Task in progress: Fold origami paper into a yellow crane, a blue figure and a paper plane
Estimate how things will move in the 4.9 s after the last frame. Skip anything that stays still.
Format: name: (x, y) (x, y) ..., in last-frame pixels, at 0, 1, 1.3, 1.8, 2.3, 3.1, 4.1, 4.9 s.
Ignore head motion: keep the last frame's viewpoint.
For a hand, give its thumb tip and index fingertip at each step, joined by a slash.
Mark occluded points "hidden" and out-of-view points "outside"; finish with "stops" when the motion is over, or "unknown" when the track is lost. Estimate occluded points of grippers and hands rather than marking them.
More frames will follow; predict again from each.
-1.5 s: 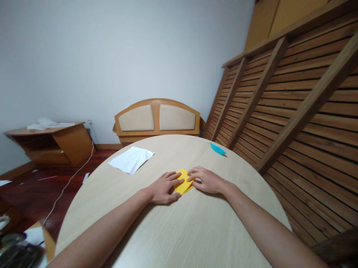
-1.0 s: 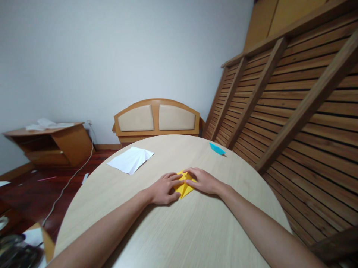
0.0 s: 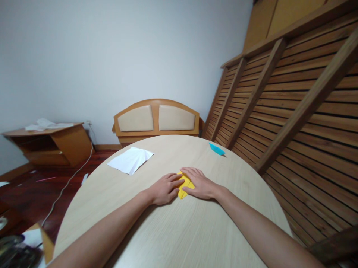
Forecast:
yellow origami paper: (184, 183) (185, 184) (183, 181) (182, 179) (181, 178) (180, 175) (182, 181) (181, 187)
left hand: (180, 190)/(188, 182) (180, 190)/(187, 181) (180, 188)/(183, 179) (179, 189)/(181, 181) (178, 191)/(181, 181) (177, 183)/(178, 181) (175, 169)/(178, 170) (176, 177)/(177, 180)
right hand: (183, 188)/(179, 171) (188, 175)/(186, 173) (186, 178)/(183, 178) (185, 188)/(180, 180) (188, 182)/(182, 180) (186, 178)/(185, 181) (187, 173)/(185, 171) (189, 182)/(185, 181)

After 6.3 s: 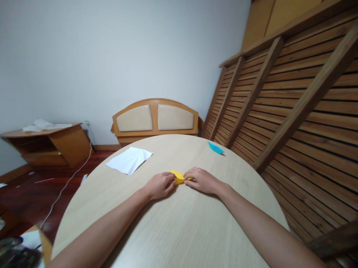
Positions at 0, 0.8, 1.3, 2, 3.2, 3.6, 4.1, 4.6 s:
yellow origami paper: (178, 177) (177, 176) (180, 176) (181, 182) stops
left hand: (176, 182)/(176, 184) (175, 183)/(181, 182) (174, 182)/(179, 182) (181, 191)/(182, 185) (181, 182)/(181, 172) (182, 183)/(181, 170) (178, 183)/(180, 179) (175, 179)/(177, 179)
right hand: (185, 183)/(183, 182) (185, 184)/(180, 182) (188, 188)/(189, 190) (185, 181)/(180, 177) (185, 180)/(181, 176) (189, 181)/(186, 181) (191, 177)/(189, 178) (192, 177)/(189, 175)

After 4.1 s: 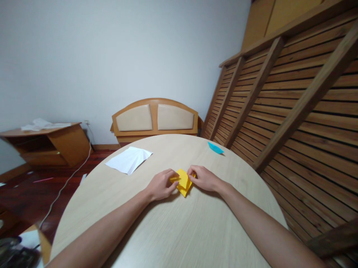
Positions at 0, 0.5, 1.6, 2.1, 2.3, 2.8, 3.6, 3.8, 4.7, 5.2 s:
yellow origami paper: (183, 182) (183, 182) (180, 180) (184, 181) (185, 182) (183, 184) (181, 189) (180, 189) (179, 180) (180, 177)
left hand: (177, 182)/(179, 179) (174, 179)/(176, 178) (171, 174)/(170, 171) (173, 171)/(178, 175) (175, 172)/(179, 174) (176, 174)/(176, 173) (175, 178)/(174, 172) (174, 177)/(173, 172) (176, 182)/(180, 172) (177, 185)/(178, 175)
right hand: (191, 177)/(188, 177) (192, 176)/(188, 174) (185, 172)/(186, 173) (186, 169)/(187, 171) (186, 170)/(187, 171) (184, 168)/(184, 172) (182, 179)/(181, 180) (178, 184)/(177, 184) (184, 188)/(176, 182) (185, 180)/(182, 181)

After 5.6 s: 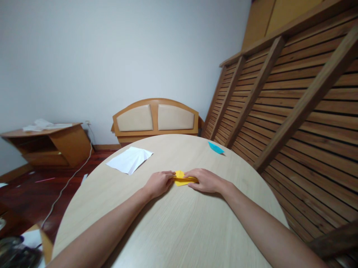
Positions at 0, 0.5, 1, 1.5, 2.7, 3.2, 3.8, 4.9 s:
yellow origami paper: (181, 178) (181, 176) (181, 173) (181, 176) (182, 185) (183, 185) (184, 188) (183, 184)
left hand: (173, 179)/(178, 177) (175, 181)/(177, 178) (174, 171)/(173, 172) (168, 169)/(169, 167) (181, 185)/(183, 181) (180, 183)/(182, 180) (177, 186)/(181, 186) (177, 178)/(173, 186)
right hand: (189, 185)/(183, 178) (188, 175)/(186, 178) (189, 170)/(186, 170) (190, 174)/(187, 167) (184, 186)/(183, 179) (186, 184)/(183, 181) (191, 186)/(188, 186) (193, 178)/(189, 176)

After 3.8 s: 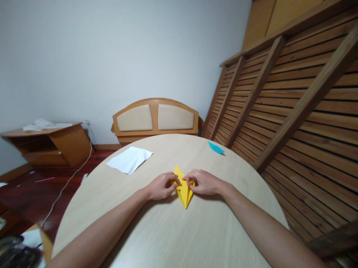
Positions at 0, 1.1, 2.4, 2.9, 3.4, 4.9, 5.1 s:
yellow origami paper: (183, 188) (183, 184) (182, 184) (182, 186) (183, 186) (178, 182) (178, 181)
left hand: (177, 186)/(181, 186) (177, 178)/(173, 186) (174, 175)/(174, 175) (173, 172)/(173, 172) (178, 170)/(177, 175) (169, 174)/(173, 167) (174, 178)/(182, 173)
right hand: (191, 186)/(188, 186) (193, 178)/(189, 176) (186, 172)/(189, 175) (183, 174)/(188, 177) (183, 172)/(188, 177) (180, 191)/(180, 183) (182, 188)/(180, 183)

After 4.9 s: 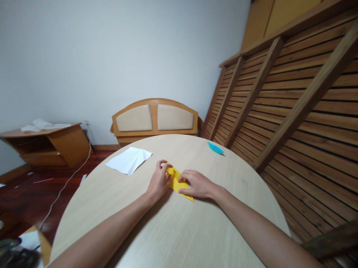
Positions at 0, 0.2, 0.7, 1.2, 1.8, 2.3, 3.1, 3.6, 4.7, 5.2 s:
left hand: (168, 174)/(173, 168) (174, 179)/(181, 174) (175, 180)/(178, 172) (175, 182)/(176, 171) (173, 177)/(175, 168) (177, 185)/(179, 173) (177, 186)/(180, 174) (176, 183)/(177, 180) (173, 182)/(180, 181) (178, 185)/(179, 183)
right hand: (180, 191)/(179, 183) (182, 188)/(180, 184) (179, 188)/(173, 185) (175, 185)/(174, 172) (173, 191)/(174, 172) (178, 187)/(178, 170) (177, 185)/(176, 171) (180, 182)/(180, 182) (184, 179)/(178, 179) (184, 185)/(180, 187)

